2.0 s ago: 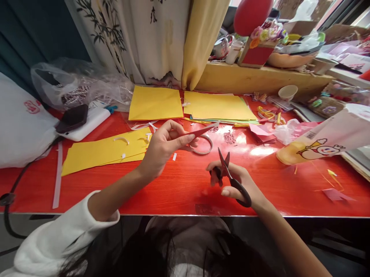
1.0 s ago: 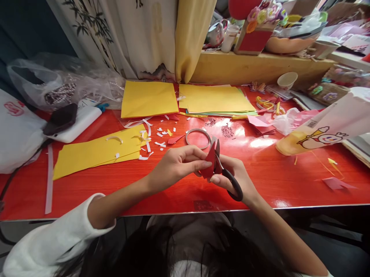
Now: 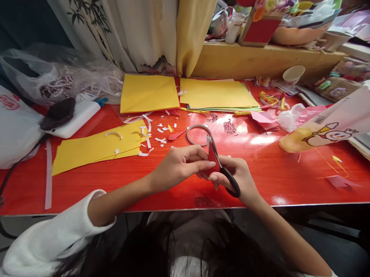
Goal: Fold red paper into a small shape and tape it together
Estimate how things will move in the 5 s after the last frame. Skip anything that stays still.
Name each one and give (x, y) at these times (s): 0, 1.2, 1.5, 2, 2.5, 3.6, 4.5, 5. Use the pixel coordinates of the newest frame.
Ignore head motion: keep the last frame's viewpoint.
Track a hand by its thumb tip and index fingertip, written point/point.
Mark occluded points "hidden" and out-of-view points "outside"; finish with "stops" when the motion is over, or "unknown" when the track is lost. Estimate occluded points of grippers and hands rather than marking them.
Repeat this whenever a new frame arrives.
black-handled scissors: (220, 166) (229, 163) (230, 161) (228, 162) (219, 169) (216, 154) (240, 160) (240, 160)
folded red paper: (212, 159) (208, 155) (210, 154) (204, 138) (189, 135) (183, 126) (199, 149) (195, 147)
teal pipe-cleaner flower: hidden hidden hidden hidden hidden hidden outside (284, 154)
left hand: (217, 165)/(211, 166) (211, 157)/(206, 160) (207, 151)/(204, 147) (199, 136)/(196, 141) (186, 126)/(182, 134) (178, 120)/(176, 128) (196, 138)/(193, 147) (195, 144)/(192, 143)
right hand: (203, 179)/(207, 175) (212, 171)/(220, 174) (213, 170)/(222, 172) (211, 171)/(221, 174) (209, 181)/(203, 170) (212, 164)/(215, 145) unknown

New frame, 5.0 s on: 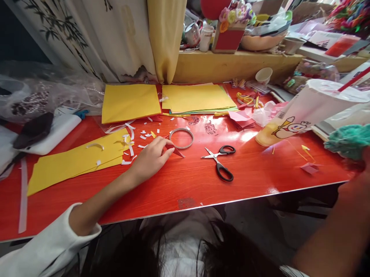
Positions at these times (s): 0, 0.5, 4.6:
teal pipe-cleaner flower: (248, 149) (218, 154) hidden
left hand: (174, 148)/(173, 147) (182, 152)/(192, 156) (148, 195)/(148, 183)

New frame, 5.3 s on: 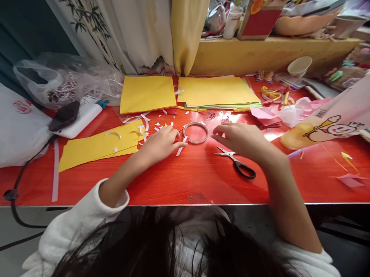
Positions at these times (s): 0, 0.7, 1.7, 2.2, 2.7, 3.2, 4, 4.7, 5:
black-handled scissors: (236, 161) (232, 160) (209, 130) (204, 136) (206, 131) (205, 137) (205, 138) (205, 141) (203, 145)
folded red paper: (182, 139) (179, 136) (173, 112) (178, 127) (186, 126) (182, 122) (183, 124) (181, 126) (177, 124)
left hand: (186, 144)/(179, 142) (184, 152)/(181, 154) (171, 112)/(169, 106) (188, 127)/(185, 126) (191, 130)/(187, 126) (183, 122)/(182, 124) (182, 122)/(183, 125) (180, 124)/(181, 121) (177, 122)/(176, 112)
right hand: (216, 136)/(218, 139) (233, 165)/(229, 157) (216, 141)/(197, 129) (215, 147)/(191, 138) (206, 141)/(195, 129) (200, 145)/(194, 142) (202, 147)/(196, 144) (201, 150)/(196, 147) (198, 155)/(195, 151)

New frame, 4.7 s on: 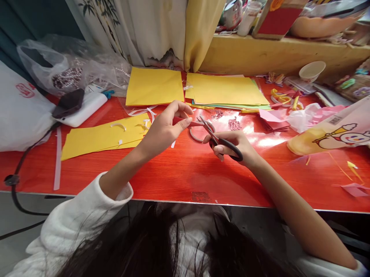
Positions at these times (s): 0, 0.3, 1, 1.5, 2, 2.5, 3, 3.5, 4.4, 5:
black-handled scissors: (216, 138) (213, 143) (212, 142) (212, 142) (209, 142) (209, 143) (209, 142) (207, 143) (224, 123) (231, 122)
folded red paper: (193, 122) (188, 119) (189, 118) (189, 118) (187, 118) (188, 118) (187, 118) (191, 119) (193, 110) (207, 134)
left hand: (192, 120)/(193, 117) (188, 117)/(189, 106) (188, 117)/(194, 109) (188, 116)/(192, 109) (187, 115)/(191, 110) (189, 114)/(191, 110) (187, 115)/(190, 110) (192, 117)/(194, 111) (187, 112)/(190, 109) (205, 137)/(204, 128)
right hand: (211, 148)/(205, 145) (208, 152)/(203, 149) (210, 151)/(202, 150) (209, 150)/(204, 150) (207, 152)/(205, 151) (205, 151)/(205, 152) (206, 151)/(206, 151) (215, 153)/(198, 150) (212, 133)/(213, 124) (211, 135)/(220, 123)

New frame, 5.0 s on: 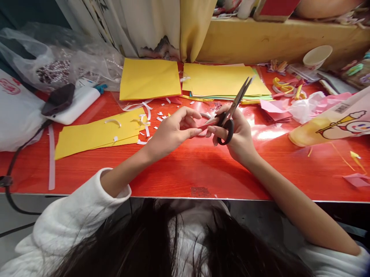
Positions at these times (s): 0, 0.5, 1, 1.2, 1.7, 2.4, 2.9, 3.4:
black-handled scissors: (230, 114) (221, 121) (230, 114) (254, 100) (231, 110) stops
folded red paper: (205, 127) (197, 144) (201, 139) (216, 124) (206, 131) stops
left hand: (202, 131)/(202, 121) (205, 128)/(203, 133) (204, 125)/(199, 132) (191, 111)/(193, 115) (174, 105)/(184, 103) (163, 113)/(159, 118) (160, 115)/(153, 120) (159, 116)/(149, 117)
right hand: (210, 128)/(219, 116) (204, 136)/(211, 123) (211, 126)/(219, 114) (227, 113)/(239, 103) (214, 123)/(221, 112) stops

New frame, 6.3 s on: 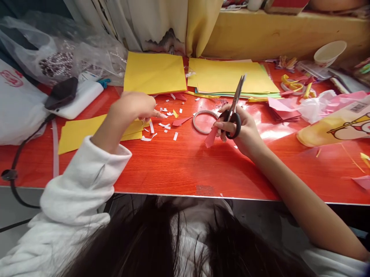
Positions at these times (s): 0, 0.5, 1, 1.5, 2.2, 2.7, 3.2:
black-handled scissors: (233, 112) (246, 109) (245, 105) (240, 106) (217, 124) (218, 118) (221, 116)
folded red paper: (211, 137) (216, 127) (213, 119) (215, 127) (198, 133) (195, 144) (195, 144)
left hand: (166, 112)/(151, 109) (225, 127)/(219, 126) (216, 114)/(218, 123) (216, 126)/(217, 122) (199, 120)/(203, 121) (200, 93)/(203, 102) (201, 114)/(200, 115)
right hand: (215, 125)/(220, 113) (222, 123)/(232, 108) (219, 123)/(231, 104) (222, 119)/(229, 105) (207, 140)/(206, 126) (214, 127)/(219, 106) (225, 124)/(222, 100)

